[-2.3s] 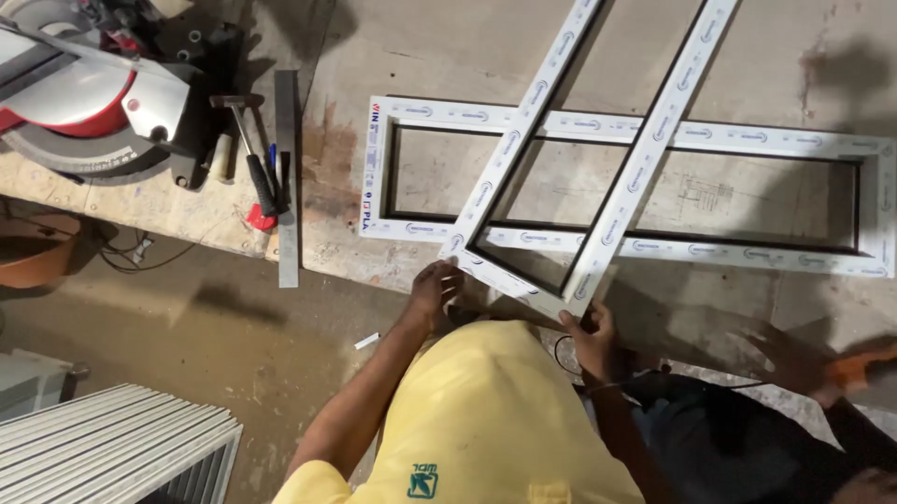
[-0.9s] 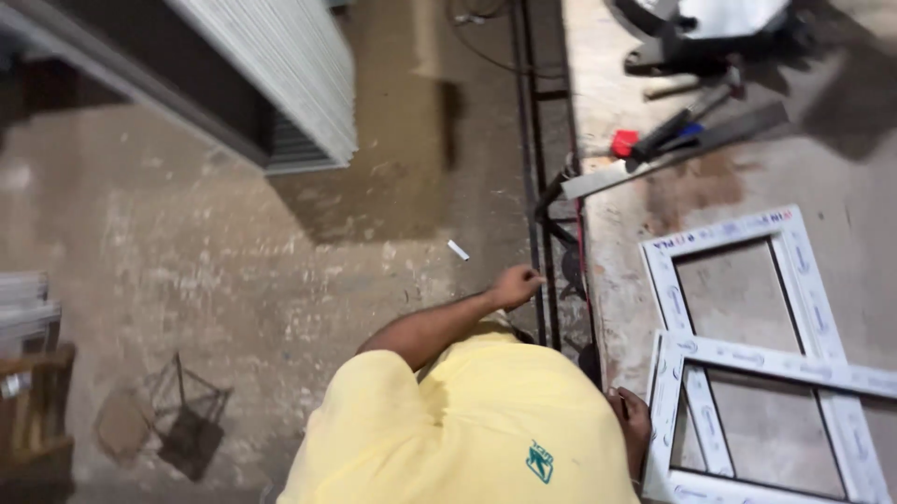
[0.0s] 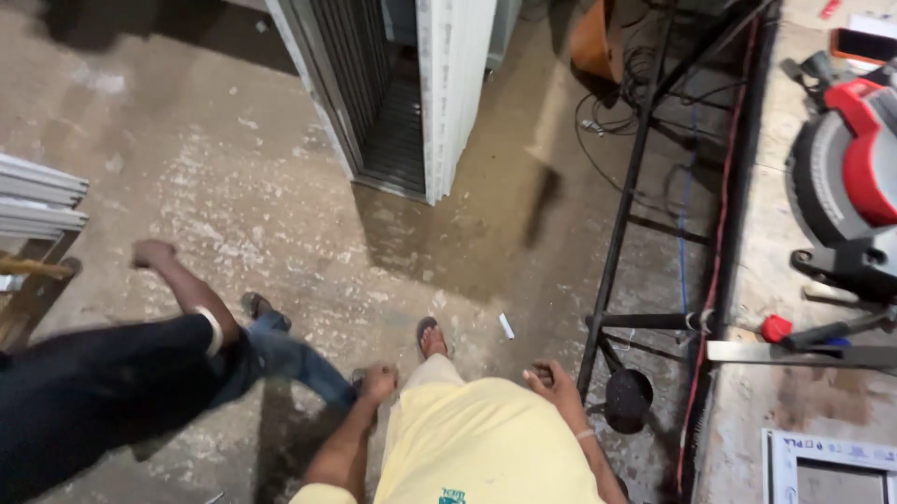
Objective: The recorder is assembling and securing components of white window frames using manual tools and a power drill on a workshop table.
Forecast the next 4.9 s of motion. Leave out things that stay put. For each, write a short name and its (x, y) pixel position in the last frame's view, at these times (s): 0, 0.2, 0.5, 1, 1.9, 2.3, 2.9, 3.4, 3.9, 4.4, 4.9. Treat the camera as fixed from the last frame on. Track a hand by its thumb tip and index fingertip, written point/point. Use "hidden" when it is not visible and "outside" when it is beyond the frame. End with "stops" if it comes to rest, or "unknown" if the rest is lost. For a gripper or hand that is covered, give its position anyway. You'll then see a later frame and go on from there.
white window frame with rollers: (367, 91) (367, 91) (367, 91) (367, 91) outside outside (395, 9) (389, 16) (428, 30) stops
left hand: (400, 362)/(397, 374) (380, 294)/(379, 307) (367, 259)/(368, 269) (299, 134)/(306, 142) outside outside outside outside (336, 20)/(334, 33) unknown
right hand: (526, 374)/(535, 365) (503, 318)/(510, 314) (470, 247)/(480, 242) (393, 10)/(408, 2) outside outside outside (437, 4)/outside (456, 41)/(465, 53) (468, 76)/(478, 86) (473, 201)/(477, 214)

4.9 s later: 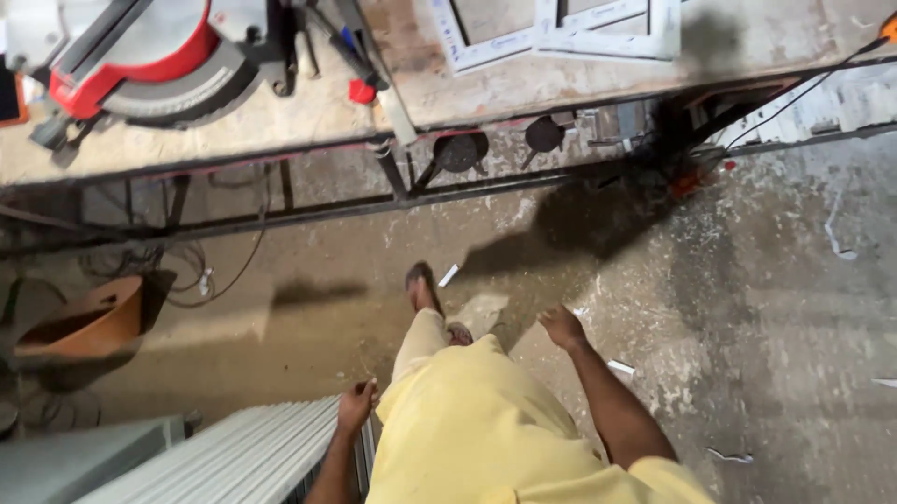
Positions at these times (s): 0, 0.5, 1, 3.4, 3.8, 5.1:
white window frame with printed film: (610, 22) (610, 22) (618, 5) hidden (677, 143) (525, 106)
left hand: (374, 377)/(377, 382) (416, 263)/(413, 271) (423, 338)/(418, 344) unknown
right hand: (538, 320)/(545, 312) (583, 290)/(585, 289) (619, 81)/(609, 97) unknown

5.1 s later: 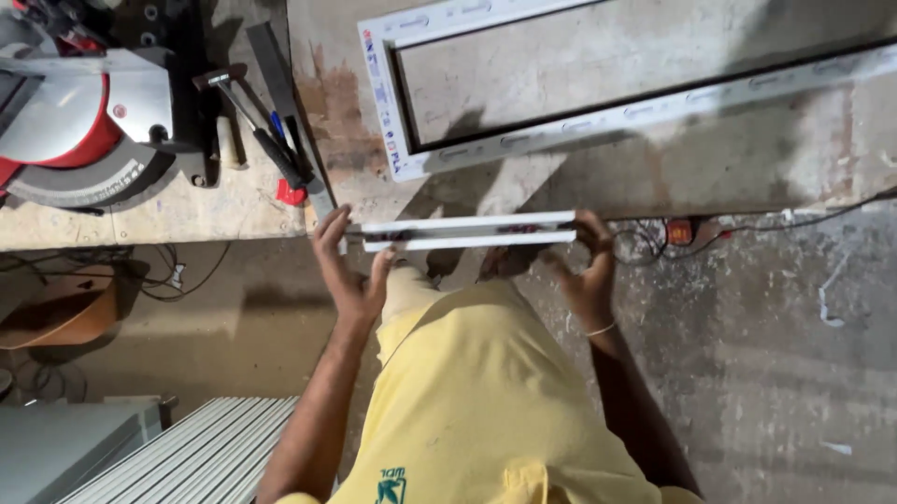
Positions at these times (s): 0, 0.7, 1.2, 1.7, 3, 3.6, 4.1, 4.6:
white window frame with printed film: (469, 234) (461, 236) (480, 250) (476, 245) (479, 249) (477, 250) (474, 252) (463, 248)
chisel with cream handle: (226, 133) (226, 133) (272, 173) (317, 211) (574, 292) (555, 307) (551, 307) (549, 325)
left hand: (397, 250)/(353, 217) (490, 241)/(489, 219) (251, 172)/(233, 160) (335, 236)/(328, 208) (478, 269)/(464, 233) (491, 274)/(480, 240) (487, 276)/(471, 245) (390, 293)/(389, 227)
right hand: (543, 252)/(586, 209) (556, 229)/(554, 212) (594, 246)/(604, 231) (609, 287)/(617, 269) (583, 340)/(587, 298) (552, 345)/(560, 311) (549, 341)/(556, 309) (566, 358)/(571, 324)

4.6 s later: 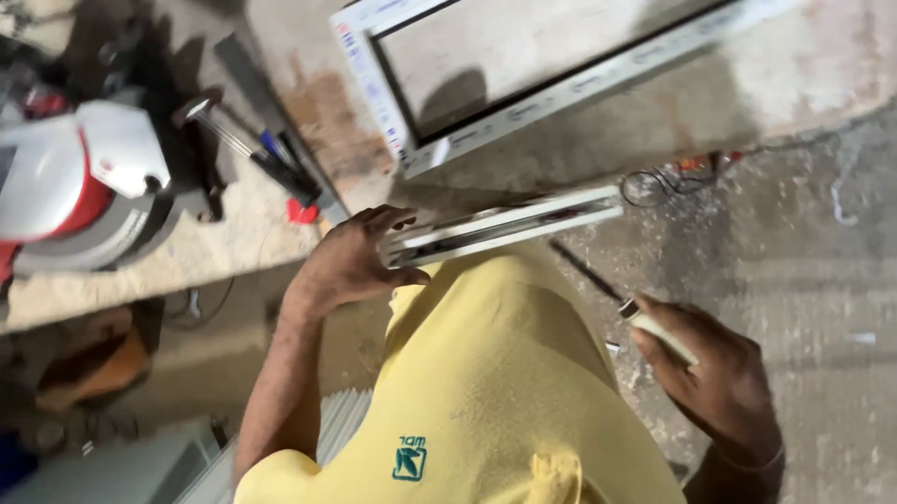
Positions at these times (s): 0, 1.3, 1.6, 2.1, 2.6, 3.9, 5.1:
white window frame with printed film: (502, 228) (482, 252) (476, 262) (490, 260) (494, 243) (516, 263) (472, 273)
chisel with cream handle: (628, 308) (519, 255) (513, 245) (560, 215) (670, 231) (619, 191) (352, 125)
left hand: (432, 287)/(419, 217) (416, 296)/(393, 278) (423, 314)/(409, 291) (415, 308)/(403, 289) (472, 286)/(486, 263) (543, 279)/(518, 265) (397, 319)/(362, 312)
right hand: (634, 332)/(635, 296) (592, 291)/(575, 255) (592, 278)/(565, 252) (625, 264)/(609, 245) (715, 269)/(707, 241) (646, 189)/(626, 180) (502, 104)/(494, 78)

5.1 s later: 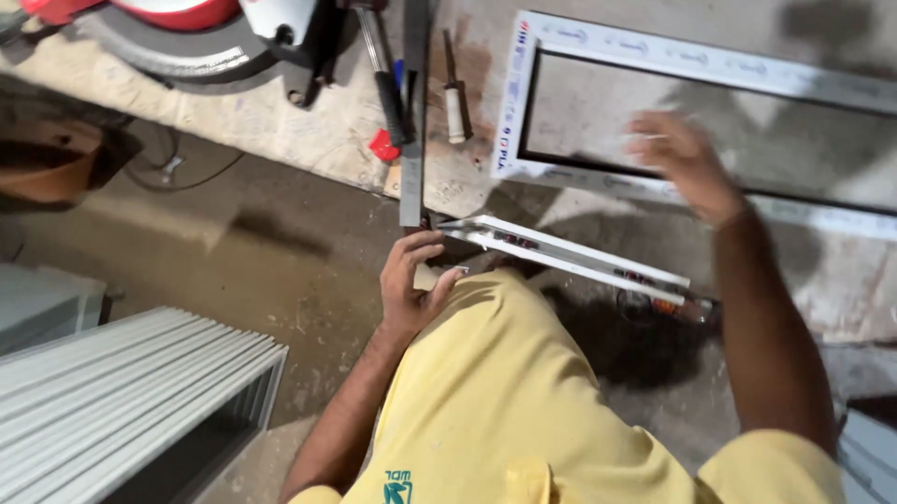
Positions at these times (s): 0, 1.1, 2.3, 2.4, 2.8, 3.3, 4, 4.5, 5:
white window frame with printed film: (568, 260) (615, 255) (456, 263) (456, 263) (525, 278) (515, 268) (513, 264) (505, 263) (549, 275)
orange and black cordless drill: hidden (759, 344) (664, 295) (634, 286) (625, 272) (619, 270) (590, 283) (606, 276) (663, 277)
left hand: (463, 269)/(441, 247) (562, 240)/(545, 218) (601, 338)/(575, 252) (566, 329)/(541, 242) (519, 289)/(503, 234) (518, 285)/(504, 241) (520, 284)/(506, 238) (508, 287)/(505, 236) (498, 261)/(515, 258)
right hand: (636, 148)/(632, 127) (724, 344)/(793, 354) (665, 348)/(648, 318) (651, 324)/(640, 306) (636, 317)/(634, 285) (629, 318)/(634, 286) (609, 325)/(577, 244) (626, 319)/(590, 238) (680, 329)/(655, 257)

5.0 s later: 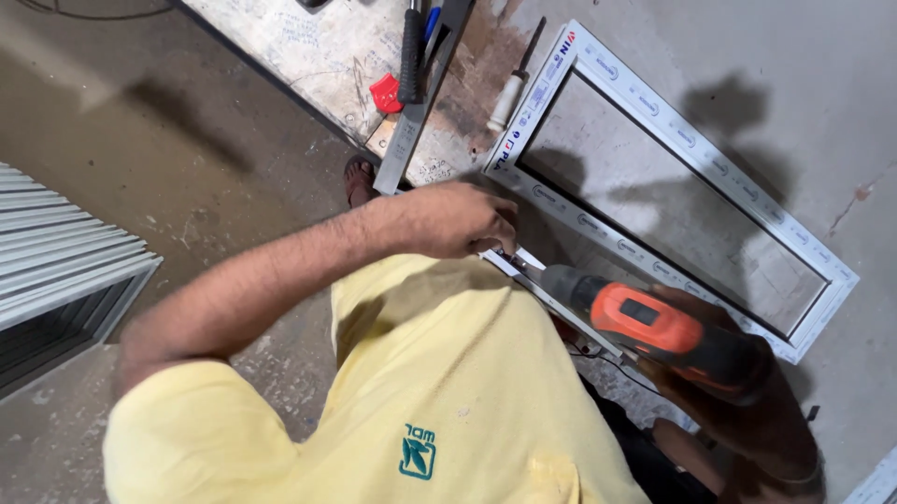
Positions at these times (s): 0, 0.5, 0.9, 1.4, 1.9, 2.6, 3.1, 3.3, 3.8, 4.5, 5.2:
white window frame with printed film: (540, 283) (540, 283) (540, 283) (520, 247) (522, 246) (523, 245) (524, 247) (524, 249) (522, 254) (524, 257) (545, 276)
orange and black cordless drill: (656, 329) (701, 363) (681, 371) (613, 328) (609, 324) (615, 317) (602, 323) (619, 316) (605, 313) (612, 318) (654, 393)
left hand: (495, 246)/(512, 251) (499, 227)/(511, 220) (443, 106)/(452, 100) (469, 183)/(476, 172) (481, 213)/(488, 202) (486, 218)/(494, 202) (489, 222)/(502, 206) (490, 221)/(502, 206) (500, 238)/(522, 227) (520, 250)/(531, 245) (527, 175)/(541, 191)
right hand: (652, 380)/(655, 309) (663, 388)/(671, 358) (638, 385)/(645, 366) (598, 358)/(623, 306) (601, 360)/(621, 303) (608, 350)/(624, 281) (601, 357)/(608, 274) (615, 352)/(627, 274) (604, 350)/(611, 274) (608, 357)/(622, 285) (620, 407)/(627, 389)

